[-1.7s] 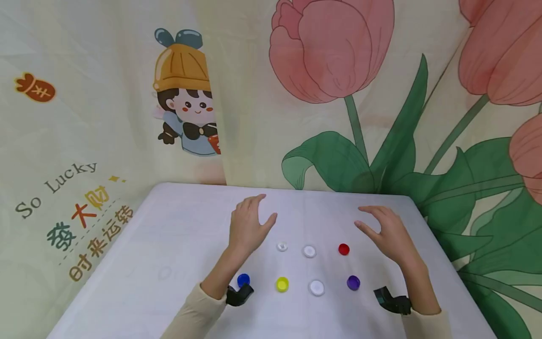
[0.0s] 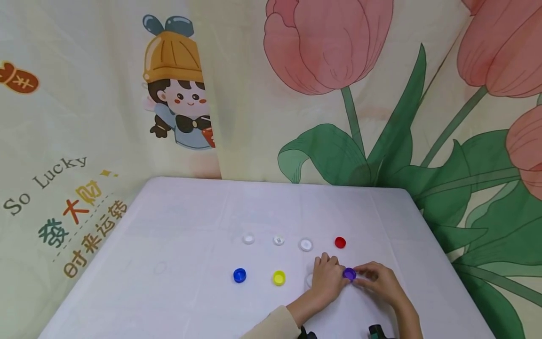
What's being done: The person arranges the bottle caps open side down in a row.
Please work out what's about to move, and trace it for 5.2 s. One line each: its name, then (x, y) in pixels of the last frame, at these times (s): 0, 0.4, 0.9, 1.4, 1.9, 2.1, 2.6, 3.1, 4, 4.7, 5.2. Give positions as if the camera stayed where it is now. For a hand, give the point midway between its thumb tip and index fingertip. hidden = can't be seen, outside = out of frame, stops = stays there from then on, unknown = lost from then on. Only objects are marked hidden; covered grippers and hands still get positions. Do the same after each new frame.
purple bottle cap: (349, 274) (350, 260) (344, 251) (341, 251) (337, 253) (337, 253) (330, 248) (331, 251) (333, 250) (336, 252) (348, 263)
left hand: (332, 272) (333, 258) (327, 249) (320, 244) (315, 251) (315, 250) (311, 245) (313, 250) (315, 247) (317, 251) (329, 263)
right hand: (337, 272) (337, 257) (333, 249) (329, 249) (324, 251) (323, 251) (322, 251) (320, 251) (320, 248) (323, 250) (333, 261)

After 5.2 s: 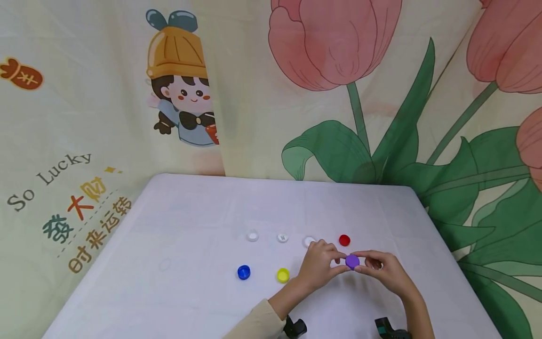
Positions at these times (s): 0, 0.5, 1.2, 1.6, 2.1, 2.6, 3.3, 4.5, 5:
purple bottle cap: (352, 262) (352, 273) stops
large white bottle cap: (318, 278) (318, 278) (318, 278) (318, 278) (318, 278) (319, 276) (320, 259) (317, 250) (316, 250)
left hand: (334, 261) (333, 270) (325, 266) (305, 258) (301, 272) (301, 272) (303, 257) (294, 251) (295, 249)
right hand: (337, 259) (337, 269) (335, 268) (324, 260) (308, 273) (305, 273) (306, 258) (302, 251) (301, 250)

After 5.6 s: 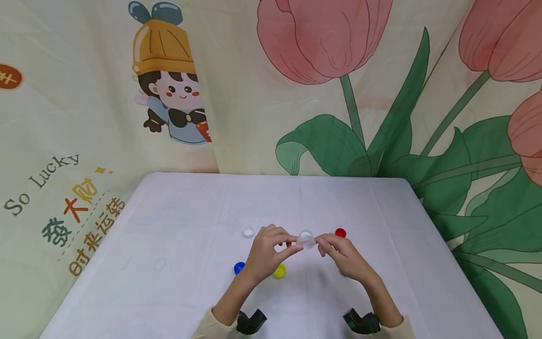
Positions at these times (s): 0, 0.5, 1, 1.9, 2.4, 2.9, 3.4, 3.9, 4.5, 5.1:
large white bottle cap: (306, 241) (305, 246) (307, 246) (311, 244) (317, 257) (314, 267) (312, 271) stops
yellow bottle cap: (279, 271) (279, 271) (279, 271) (279, 271) (279, 271) (279, 271) (279, 271) (279, 271) (280, 269) (285, 252)
left hand: (287, 243) (288, 246) (291, 245) (295, 243) (300, 257) (297, 265) (292, 260) (266, 258) (265, 267) (271, 252)
right hand: (300, 243) (297, 248) (296, 244) (301, 242) (304, 256) (302, 266) (300, 260) (281, 258) (270, 267) (274, 252)

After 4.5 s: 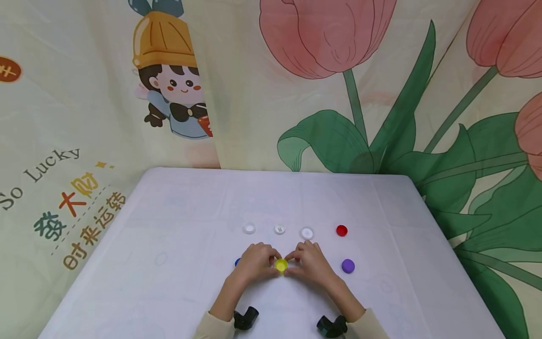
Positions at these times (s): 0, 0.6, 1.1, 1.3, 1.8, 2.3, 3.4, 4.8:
yellow bottle cap: (281, 266) (287, 249) (292, 247) (293, 246) (293, 247) (291, 243) (293, 243) (286, 244)
left hand: (266, 263) (272, 249) (275, 245) (274, 242) (276, 246) (275, 243) (277, 242) (269, 243)
right hand: (271, 264) (275, 248) (280, 246) (280, 246) (281, 247) (282, 244) (282, 244) (275, 243)

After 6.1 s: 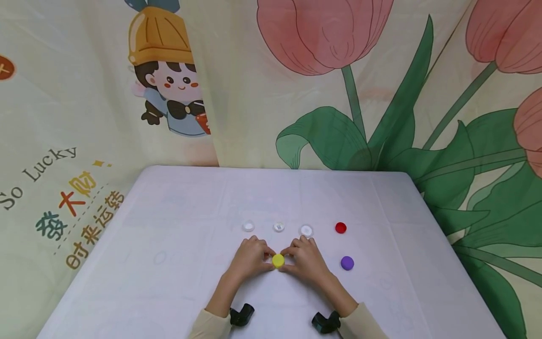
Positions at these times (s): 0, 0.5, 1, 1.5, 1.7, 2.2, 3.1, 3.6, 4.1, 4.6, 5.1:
blue bottle cap: hidden (241, 263) (241, 263) (243, 256) (249, 249) (271, 244) (281, 245) (280, 245) (280, 242) (284, 244) (285, 239)
left hand: (261, 258) (242, 246) (228, 258) (230, 256) (235, 248) (256, 243) (264, 242) (265, 245) (264, 243) (267, 242) (268, 240)
right hand: (266, 259) (256, 248) (236, 255) (235, 255) (239, 248) (260, 243) (269, 244) (270, 245) (272, 243) (273, 241) (273, 238)

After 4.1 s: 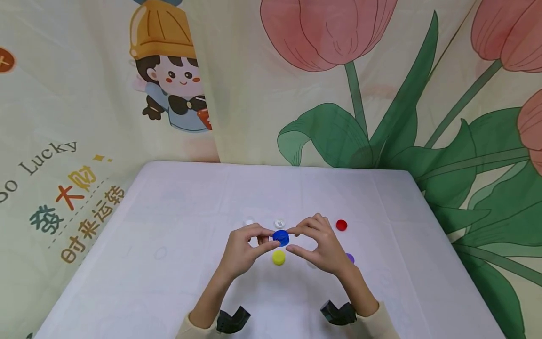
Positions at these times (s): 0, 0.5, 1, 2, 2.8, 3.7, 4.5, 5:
blue bottle cap: (281, 238) (285, 240) (286, 235) (257, 235) (246, 257) stops
small white bottle cap: (249, 222) (249, 222) (249, 222) (249, 222) (249, 222) (249, 222) (256, 209) (271, 235)
left hand: (265, 239) (268, 238) (268, 236) (243, 235) (231, 256) (235, 216) (241, 210) (254, 234)
right hand: (273, 239) (274, 237) (274, 235) (246, 236) (235, 257) (240, 215) (246, 210) (260, 235)

